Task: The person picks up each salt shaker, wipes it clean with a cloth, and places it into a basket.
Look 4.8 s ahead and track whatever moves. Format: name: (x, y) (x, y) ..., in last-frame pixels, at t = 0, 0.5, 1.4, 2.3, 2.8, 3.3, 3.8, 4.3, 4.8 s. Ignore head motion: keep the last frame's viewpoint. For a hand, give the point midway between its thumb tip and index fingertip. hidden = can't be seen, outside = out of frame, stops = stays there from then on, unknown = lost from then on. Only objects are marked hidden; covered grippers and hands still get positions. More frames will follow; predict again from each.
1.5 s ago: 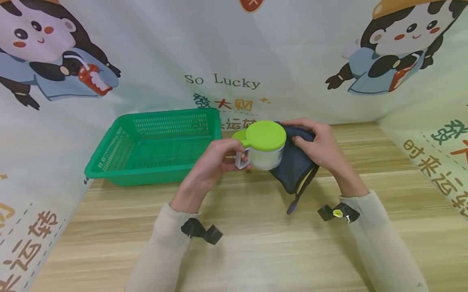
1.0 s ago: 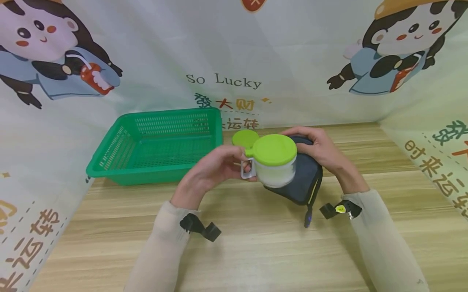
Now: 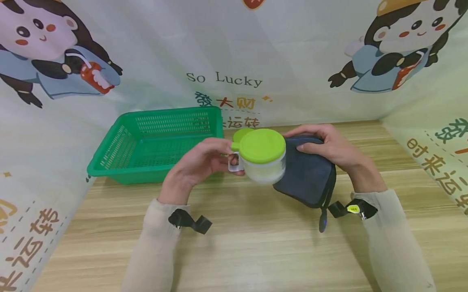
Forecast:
salt jar with green lid: (263, 156) (278, 173) (253, 134) (252, 129) (253, 131) (239, 123) (172, 119) (147, 139) (146, 136)
dark gray folded cloth: (305, 173) (304, 194) (289, 166) (269, 179) (269, 180) (286, 169) (288, 155) (288, 149) (291, 150)
left hand: (231, 154) (241, 164) (231, 141) (239, 140) (240, 141) (224, 133) (165, 118) (143, 131) (142, 140)
right hand: (281, 142) (266, 155) (271, 135) (254, 148) (255, 151) (270, 139) (283, 128) (286, 125) (287, 126)

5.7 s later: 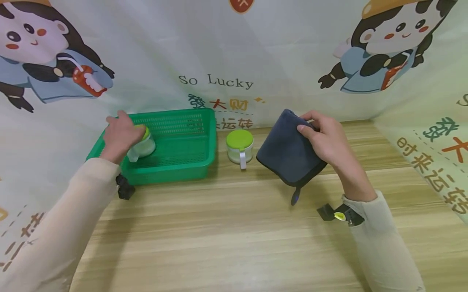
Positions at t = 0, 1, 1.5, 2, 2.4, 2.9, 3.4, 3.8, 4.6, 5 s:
salt jar with green lid: (240, 146) (240, 146) (239, 145) (237, 145) (238, 150) (248, 142) (241, 136) (237, 136) stops
dark gray folded cloth: (290, 150) (299, 157) (297, 160) (294, 163) (290, 169) (283, 178) (279, 184) (273, 178) (273, 185) (273, 176)
left hand: (141, 120) (232, 159) (239, 156) (235, 156) (235, 157) (243, 155) (238, 151) (235, 149) stops
right hand: (289, 124) (284, 124) (280, 128) (274, 132) (266, 138) (255, 150) (248, 157) (248, 150) (245, 158) (248, 149)

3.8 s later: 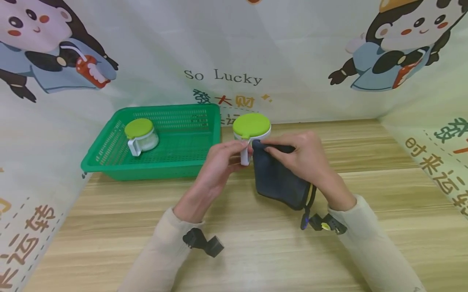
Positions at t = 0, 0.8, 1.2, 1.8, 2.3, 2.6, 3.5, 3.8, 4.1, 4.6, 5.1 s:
dark gray folded cloth: (281, 176) (280, 184) (281, 174) (286, 175) (288, 177) (290, 181) (294, 172) (295, 180) (294, 172) (293, 170) (288, 174)
right hand: (256, 147) (252, 155) (256, 146) (259, 146) (260, 148) (259, 151) (265, 145) (264, 152) (265, 145) (268, 140) (260, 145)

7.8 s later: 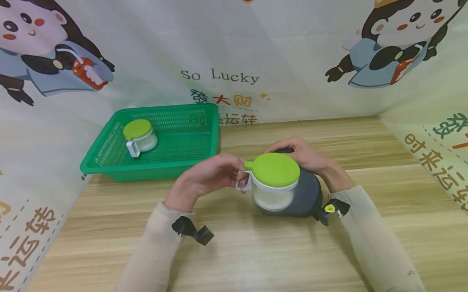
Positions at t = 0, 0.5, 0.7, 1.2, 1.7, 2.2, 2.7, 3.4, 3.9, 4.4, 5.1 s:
salt jar with green lid: (275, 181) (278, 181) (275, 178) (274, 177) (253, 147) (248, 136) (216, 121) (174, 130) (173, 132) (172, 134) (177, 134)
dark gray folded cloth: (304, 193) (306, 197) (305, 193) (303, 193) (297, 169) (294, 167) (294, 176) (301, 171) stops
left hand: (236, 171) (237, 170) (235, 169) (234, 167) (221, 148) (224, 141) (199, 127) (169, 124) (166, 136) (165, 141) (183, 125)
right hand: (262, 156) (260, 157) (262, 154) (261, 152) (270, 138) (268, 137) (265, 144) (275, 137) stops

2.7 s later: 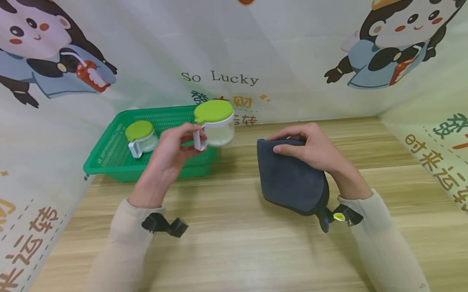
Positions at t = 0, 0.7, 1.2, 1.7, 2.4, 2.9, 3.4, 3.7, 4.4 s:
salt jar with green lid: (216, 122) (175, 131) (174, 133) (173, 135) (178, 135) (172, 134) stops
dark gray folded cloth: (292, 177) (300, 171) (300, 171) (300, 172) (301, 170) (304, 157) (318, 167) (322, 169) hidden
left hand: (199, 128) (170, 125) (167, 137) (166, 142) (184, 126) (212, 142) (219, 147) (219, 147) unknown
right hand: (264, 145) (274, 138) (274, 138) (273, 139) (275, 138) (293, 127) (312, 149) (317, 158) unknown

